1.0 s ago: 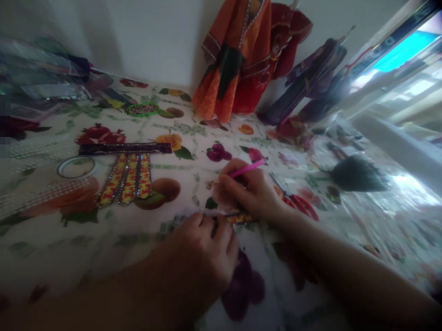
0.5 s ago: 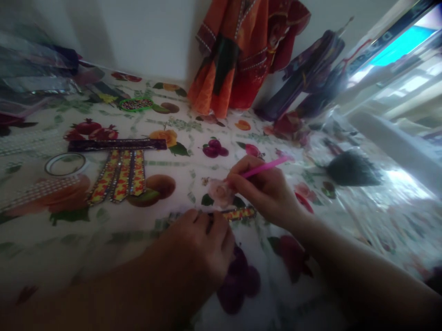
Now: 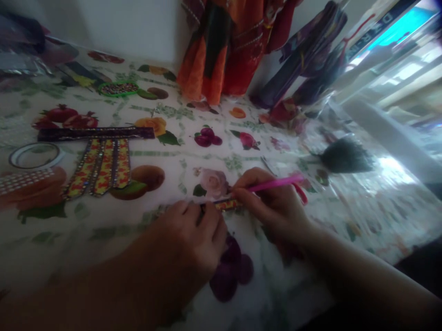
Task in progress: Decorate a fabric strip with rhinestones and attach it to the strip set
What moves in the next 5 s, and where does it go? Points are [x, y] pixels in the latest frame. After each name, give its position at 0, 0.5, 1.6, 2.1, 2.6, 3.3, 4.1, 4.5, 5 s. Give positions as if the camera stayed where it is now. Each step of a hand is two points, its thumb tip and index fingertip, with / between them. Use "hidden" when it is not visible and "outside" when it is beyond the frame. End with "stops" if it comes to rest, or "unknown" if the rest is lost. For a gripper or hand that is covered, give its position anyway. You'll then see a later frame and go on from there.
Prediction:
pink rhinestone picker pen: [271, 184] [283, 197] [269, 204] [277, 193] [310, 196] [233, 160] [237, 156] [233, 159] [229, 160]
left hand: [212, 233]/[217, 220] [218, 237]/[221, 217] [215, 235]/[221, 217] [217, 237]/[221, 216] [221, 236]/[220, 214] [216, 235]/[216, 223] stops
right hand: [236, 193]/[235, 194] [244, 203]/[242, 203] [235, 205]/[234, 205] [241, 197]/[240, 200] [260, 195]/[260, 198] [207, 170]/[209, 174] [210, 163]/[212, 168] [208, 167]/[208, 172] [205, 168]/[207, 173]

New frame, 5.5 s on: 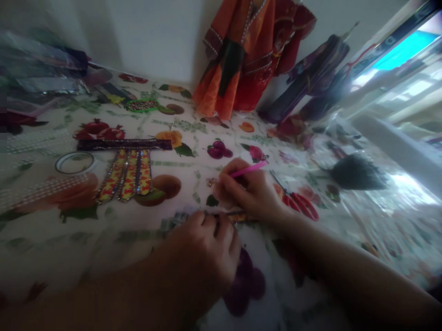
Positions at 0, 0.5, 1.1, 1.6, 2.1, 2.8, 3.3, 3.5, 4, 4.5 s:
right hand: [222, 177]/[223, 181] [220, 180]/[221, 184] [221, 179]/[222, 184] [219, 180]/[220, 185] stops

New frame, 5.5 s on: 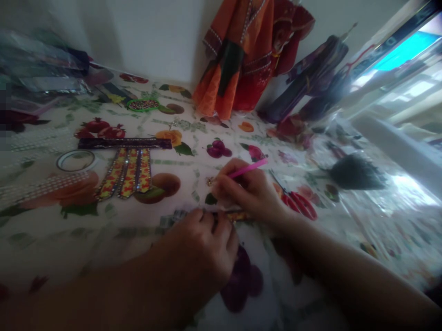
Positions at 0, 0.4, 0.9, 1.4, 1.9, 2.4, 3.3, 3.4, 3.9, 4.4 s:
pink rhinestone picker pen: [247, 168] [279, 178] [271, 209] [272, 209] [285, 192] [244, 163] stops
right hand: [218, 179]/[221, 183] [239, 193]/[239, 194] [242, 214]/[239, 214] [244, 214]/[243, 214] [247, 200]/[248, 204] [219, 171]/[220, 176] stops

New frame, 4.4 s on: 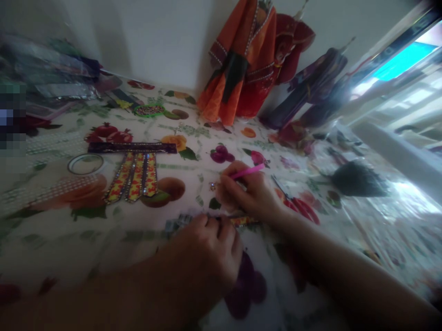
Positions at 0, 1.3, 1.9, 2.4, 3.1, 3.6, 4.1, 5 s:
pink rhinestone picker pen: [247, 171] [253, 208] [256, 210] [258, 209] [257, 212] [256, 219] [268, 201] [279, 219]
left hand: [226, 248]/[228, 239] [233, 260]/[234, 238] [232, 261]/[231, 240] [231, 259]/[234, 240] [229, 261]/[234, 239] [232, 258]/[235, 239] stops
right hand: [223, 178]/[225, 183] [228, 214]/[226, 215] [230, 216]/[228, 219] [232, 216]/[229, 219] [231, 217]/[229, 220] [231, 219]/[226, 222] [237, 211]/[235, 211] [249, 224]/[247, 224]

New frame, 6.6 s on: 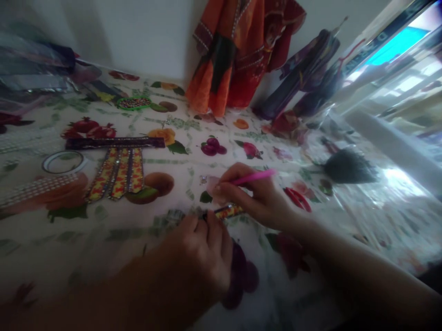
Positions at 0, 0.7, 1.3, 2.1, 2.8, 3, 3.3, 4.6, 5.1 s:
pink rhinestone picker pen: [252, 177] [230, 172] [228, 170] [269, 194] [261, 204] [260, 206] [260, 202] [241, 172] [233, 169]
right hand: [223, 189]/[223, 189] [206, 181]/[206, 184] [205, 180]/[206, 184] [236, 203]/[236, 204] [231, 211]/[227, 208] [230, 212]/[226, 209] [231, 208]/[228, 207] [213, 182]/[215, 183] [209, 179]/[211, 184]

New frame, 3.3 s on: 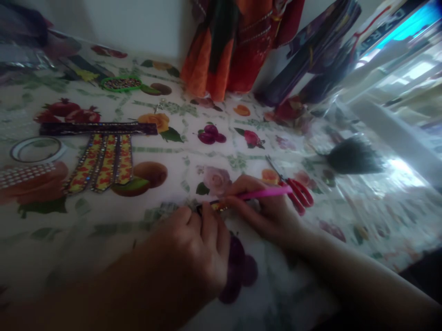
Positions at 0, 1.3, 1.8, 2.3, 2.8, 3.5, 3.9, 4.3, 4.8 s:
pink rhinestone picker pen: [262, 193] [242, 160] [233, 157] [230, 160] [235, 155] [229, 163] [234, 156] [269, 168] [273, 191]
right hand: [230, 200]/[226, 199] [210, 172]/[212, 174] [205, 169]/[208, 174] [204, 171]/[206, 175] [205, 168]/[208, 173] [203, 171]/[205, 176] [203, 169]/[207, 173] [229, 179]/[230, 181] [237, 199]/[234, 199]

